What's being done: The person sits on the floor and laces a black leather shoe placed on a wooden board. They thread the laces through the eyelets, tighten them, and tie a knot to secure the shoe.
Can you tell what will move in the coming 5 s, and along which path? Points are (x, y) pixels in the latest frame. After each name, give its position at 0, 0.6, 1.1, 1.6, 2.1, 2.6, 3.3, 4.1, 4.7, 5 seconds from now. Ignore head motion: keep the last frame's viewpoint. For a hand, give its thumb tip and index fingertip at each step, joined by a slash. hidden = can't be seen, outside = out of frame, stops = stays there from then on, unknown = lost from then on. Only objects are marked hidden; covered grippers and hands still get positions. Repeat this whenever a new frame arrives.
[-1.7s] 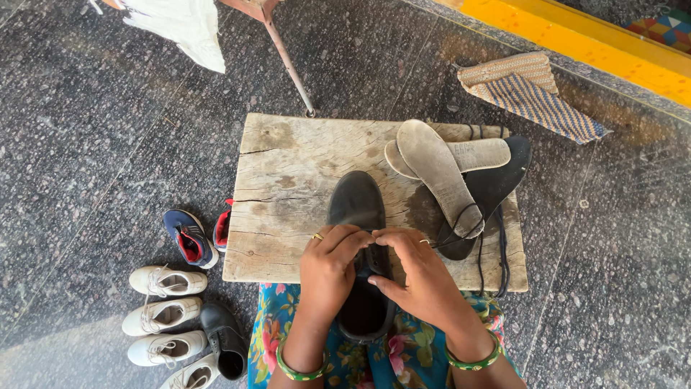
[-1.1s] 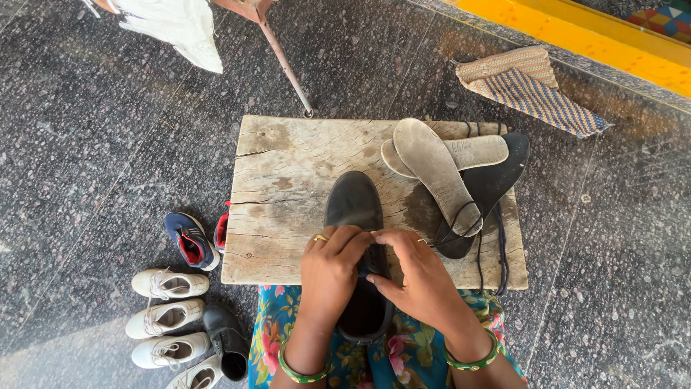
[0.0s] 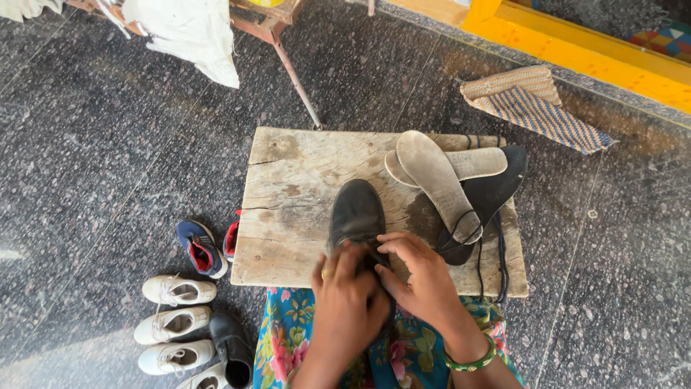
black leather shoe: (365, 246) (365, 256) (360, 255) (351, 256) (351, 256) (353, 253) (357, 255) (355, 254) (361, 255) (362, 248)
black shoelace: (370, 243) (370, 250) (369, 250) (368, 253) (351, 245) (344, 236) (359, 243) (362, 243) (365, 247) (358, 242)
left hand: (379, 296)/(374, 289) (397, 382)/(402, 358) (359, 276)/(354, 269) (388, 355)/(389, 350) (280, 241)/(276, 240) (353, 249)/(355, 257) (334, 242)/(332, 245) (354, 259)/(352, 238) (357, 275)/(346, 237) (359, 265)/(351, 238)
right hand: (381, 268)/(384, 250) (386, 262)/(388, 240) (417, 299)/(427, 300) (458, 360)/(462, 365) (386, 259)/(379, 244) (360, 256)/(355, 240) (380, 248)/(380, 238) (373, 261)/(382, 252) (419, 294)/(415, 282) (386, 283)/(388, 287)

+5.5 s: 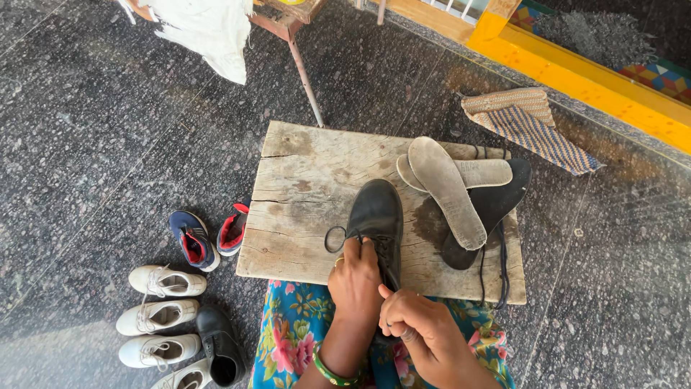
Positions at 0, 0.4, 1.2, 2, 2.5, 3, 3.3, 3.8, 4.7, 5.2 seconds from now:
black leather shoe: (380, 249) (382, 251) (381, 260) (385, 262) (380, 264) (378, 262) (381, 263) (389, 274) (386, 265) (388, 264)
black shoelace: (382, 251) (386, 253) (384, 254) (387, 251) (383, 255) (381, 251) (387, 268) (400, 270) (393, 260) (395, 261)
left hand: (367, 254)/(366, 248) (369, 254)/(369, 248) (361, 251)/(371, 235) (376, 261)/(383, 249) (378, 259)/(376, 252) (377, 261)/(374, 249) (376, 261)/(357, 246) (389, 292)/(384, 263) (376, 274)/(378, 254) (384, 277)/(387, 264)
right hand: (388, 318)/(396, 329) (385, 347)/(385, 344) (391, 277)/(397, 246) (393, 284)/(398, 278) (384, 285)/(392, 278) (382, 275)/(389, 274) (450, 357)/(453, 347) (475, 349)/(470, 325) (395, 300)/(406, 297) (401, 295)/(396, 292)

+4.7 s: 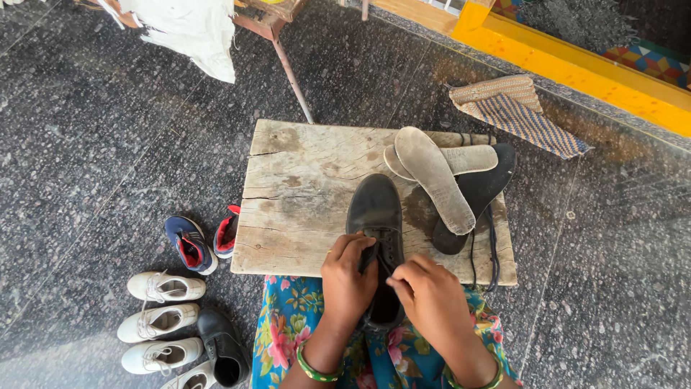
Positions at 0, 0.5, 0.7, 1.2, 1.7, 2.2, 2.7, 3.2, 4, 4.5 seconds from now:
black leather shoe: (378, 252) (380, 251) (381, 250) (382, 253) (383, 256) (384, 253) (384, 242) (385, 245) (389, 244) (391, 239)
black shoelace: (384, 246) (386, 247) (387, 245) (386, 250) (389, 264) (386, 262) (389, 243) (389, 244) (395, 239) (396, 234)
left hand: (369, 261)/(370, 242) (377, 263)/(379, 250) (378, 264)/(379, 252) (376, 266)/(379, 258) (377, 281)/(382, 276) (374, 265)/(379, 263) (379, 256)/(382, 251) (375, 281)/(381, 276) (373, 343)/(370, 330) (397, 264)/(391, 257)
right hand: (389, 284)/(399, 281) (393, 279)/(389, 277) (399, 278)/(392, 269) (396, 281)/(393, 280) (405, 298)/(399, 296) (407, 291)/(400, 286) (448, 334)/(449, 339) (501, 347)/(497, 332) (417, 296)/(427, 295) (416, 284)/(427, 279)

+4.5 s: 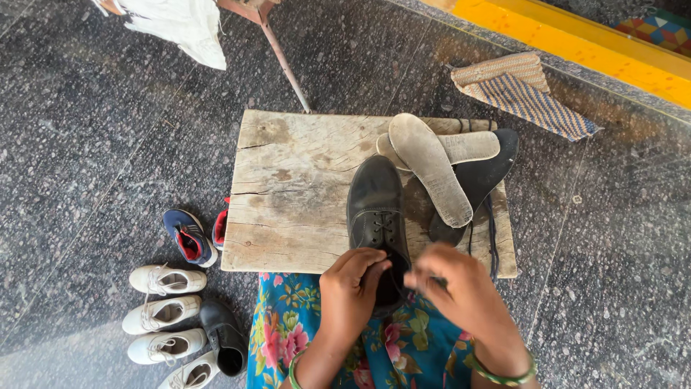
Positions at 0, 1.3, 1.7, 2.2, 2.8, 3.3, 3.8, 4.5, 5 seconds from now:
left hand: (385, 263)/(378, 255) (387, 250)/(384, 244) (387, 251)/(385, 244) (358, 245)/(360, 242) (379, 256)/(374, 240) (378, 254)/(374, 237) (376, 258)/(381, 226) (370, 256)/(372, 225) (367, 251)/(371, 226)
right hand: (405, 283)/(417, 278) (398, 254)/(397, 239) (398, 242)/(399, 239) (638, 254)/(625, 263) (407, 247)/(409, 231) (422, 260)/(421, 259) (411, 262)/(416, 261) (397, 283)/(424, 280) (382, 305)/(407, 311)

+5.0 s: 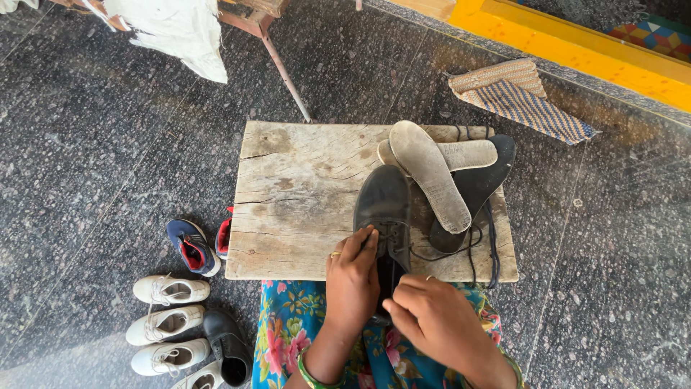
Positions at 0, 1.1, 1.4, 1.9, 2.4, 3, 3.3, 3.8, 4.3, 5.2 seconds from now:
left hand: (370, 255)/(374, 230) (373, 264)/(369, 245) stops
right hand: (385, 307)/(410, 314) (397, 260)/(394, 247) (388, 264)/(393, 258) (385, 267)/(389, 261) (385, 264)/(389, 259) (386, 260)/(390, 256) (386, 260)/(388, 250) (387, 250)/(389, 246) stops

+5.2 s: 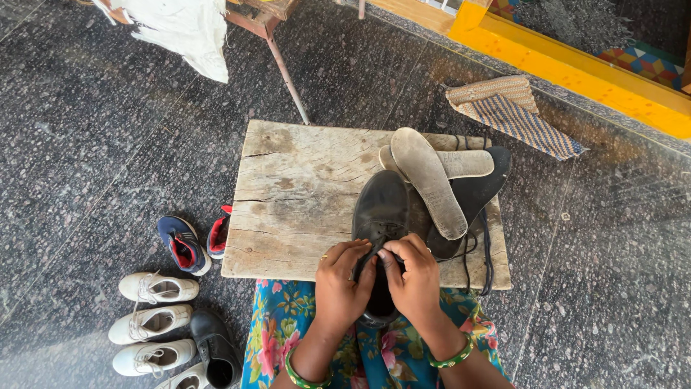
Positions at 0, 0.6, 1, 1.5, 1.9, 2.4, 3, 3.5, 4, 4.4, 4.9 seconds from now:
left hand: (372, 260)/(368, 247) (371, 260)/(369, 244) (374, 260)/(372, 245) (370, 246)/(369, 243) (245, 265)/(256, 253) (343, 262)/(344, 256) (366, 246)/(361, 246) (359, 248)/(357, 252) (367, 236)/(372, 251) (348, 226)/(354, 241) (364, 236)/(362, 248)
right hand: (382, 252)/(385, 249) (383, 253)/(385, 249) (384, 252)/(386, 248) (379, 253)/(385, 248) (419, 240)/(422, 229) (410, 252)/(408, 242) (425, 266)/(423, 263) (426, 266)/(425, 265) (428, 260)/(415, 260) (445, 229)/(438, 248) (405, 257)/(423, 243)

